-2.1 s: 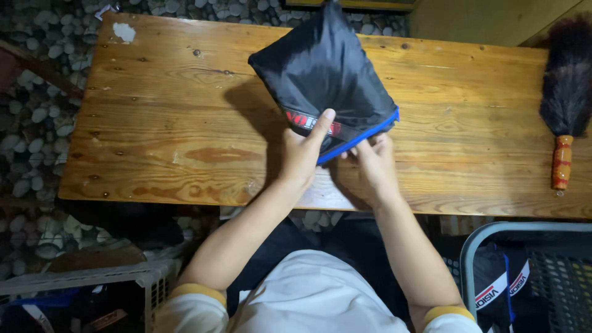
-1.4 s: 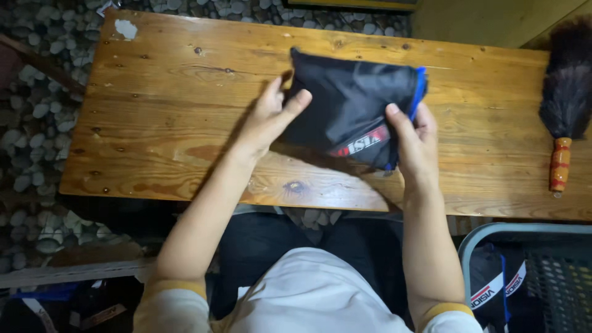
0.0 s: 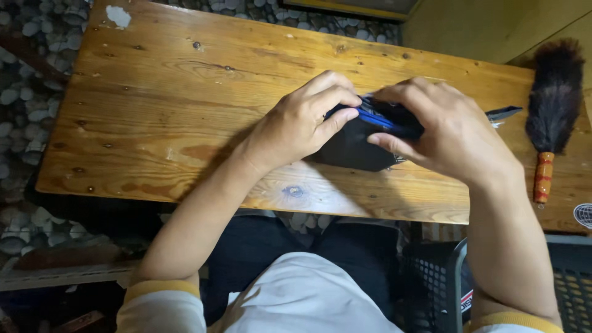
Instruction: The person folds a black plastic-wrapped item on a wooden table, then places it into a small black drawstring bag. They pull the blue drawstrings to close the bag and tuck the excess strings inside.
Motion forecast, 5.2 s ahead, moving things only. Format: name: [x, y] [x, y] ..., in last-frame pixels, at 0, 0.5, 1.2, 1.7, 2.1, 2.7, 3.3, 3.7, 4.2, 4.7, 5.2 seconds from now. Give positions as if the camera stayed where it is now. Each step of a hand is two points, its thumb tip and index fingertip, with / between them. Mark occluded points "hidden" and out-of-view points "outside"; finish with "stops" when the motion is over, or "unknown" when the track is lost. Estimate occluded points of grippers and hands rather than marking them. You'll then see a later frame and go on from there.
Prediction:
left hand: [355, 112]/[357, 106] [358, 111]/[354, 107] [360, 133]/[350, 111] [359, 117]/[359, 105] [361, 123]/[352, 111] [362, 122]/[350, 108] [357, 121]/[346, 117] [360, 116]/[350, 115] [356, 124]/[345, 119] [359, 120]/[349, 120] [355, 118]/[357, 109]
right hand: [374, 143]/[379, 98] [372, 135]/[377, 110] [375, 136]/[378, 116] [378, 130]/[383, 117] [374, 136]/[371, 109] [376, 134]/[371, 115] [384, 136]/[369, 115] [383, 127]/[374, 115] [380, 125]/[384, 117] [383, 132]/[391, 134] [382, 128]/[388, 131]

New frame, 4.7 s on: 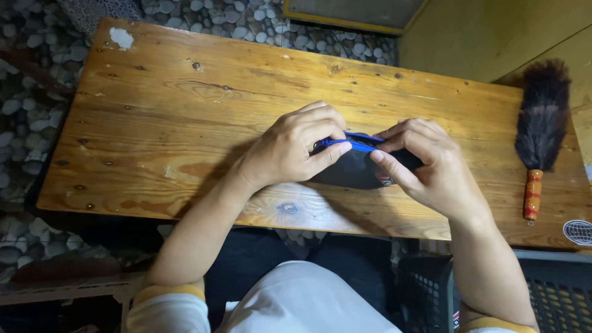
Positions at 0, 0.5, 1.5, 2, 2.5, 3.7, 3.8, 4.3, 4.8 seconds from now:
black pouch with blue zipper: [356, 158] [354, 159] [351, 161] [351, 162] [349, 162] [344, 161] [344, 160] [328, 164] [327, 167]
left hand: [350, 147]/[341, 145] [346, 143]/[348, 135] [343, 147]/[340, 132] [350, 152]/[334, 136] [350, 151]/[331, 139] [337, 140]/[338, 130] [337, 139]/[338, 133] [335, 143]/[330, 140] [326, 147]/[319, 143]
right hand: [374, 156]/[381, 158] [372, 153]/[378, 156] [364, 144]/[362, 137] [363, 145]/[364, 138] [363, 148]/[362, 136] [350, 144]/[352, 132] [348, 144]/[353, 132] [311, 163]/[311, 134] [307, 151]/[324, 135]

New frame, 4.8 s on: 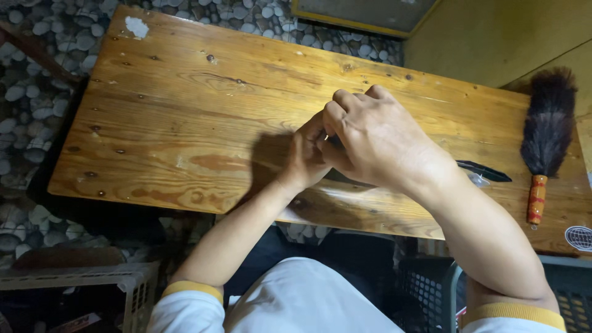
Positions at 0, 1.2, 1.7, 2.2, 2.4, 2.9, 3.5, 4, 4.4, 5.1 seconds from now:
black pouch with blue zipper: [340, 162] [353, 149] [365, 146] [372, 147] [373, 149] stops
left hand: [339, 142]/[333, 138] [333, 125]/[330, 116] [366, 154]/[370, 113] [373, 146]/[360, 139] [370, 145]/[358, 138] [375, 144]/[374, 125] [371, 153]/[364, 138] [368, 153]/[362, 139] [368, 151]/[358, 140] [370, 150]/[357, 140]
right hand: [323, 145]/[341, 130] [383, 113]/[382, 98] [383, 160]/[392, 124] [388, 155]/[386, 137] [389, 153]/[388, 135] [389, 150]/[389, 138] [390, 151]/[386, 141] [389, 151]/[384, 137] [388, 160]/[404, 142] [385, 158]/[402, 149]

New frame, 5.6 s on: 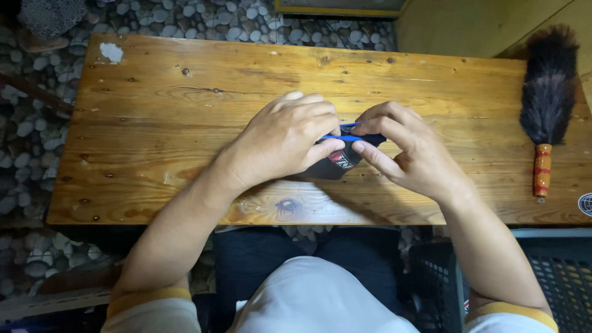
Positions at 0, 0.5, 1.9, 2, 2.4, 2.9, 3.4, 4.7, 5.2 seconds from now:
black pouch with blue zipper: [342, 151] [342, 152] [345, 153] [343, 152] [337, 153] [334, 153] [341, 154] [330, 154] [332, 154]
left hand: [343, 146]/[328, 137] [342, 145]/[336, 130] [350, 160]/[347, 135] [345, 161]/[344, 127] [330, 150]/[330, 135] [320, 134]/[317, 132] [343, 154]/[339, 127] [304, 140]/[307, 132] [293, 132]/[296, 138]
right hand: [356, 146]/[354, 132] [352, 147]/[353, 137] [358, 155]/[360, 143] [359, 155]/[361, 145] [358, 155]/[361, 143] [358, 154]/[360, 142] [356, 156]/[361, 146] [350, 146]/[353, 142] [350, 146]/[352, 141]

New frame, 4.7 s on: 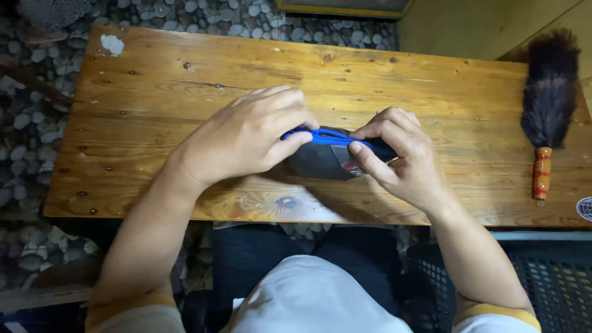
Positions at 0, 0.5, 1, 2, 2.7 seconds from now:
black pouch with blue zipper: [333, 153] [335, 152] [337, 153] [353, 148] [360, 146]
left hand: [307, 138]/[310, 129] [297, 129]/[299, 135] [307, 132]/[314, 125] [336, 124]/[344, 124] [341, 125]/[351, 121]
right hand: [353, 144]/[356, 141] [353, 144]/[355, 139] [352, 145]/[355, 140] [375, 156]/[383, 135] [377, 146]/[373, 130]

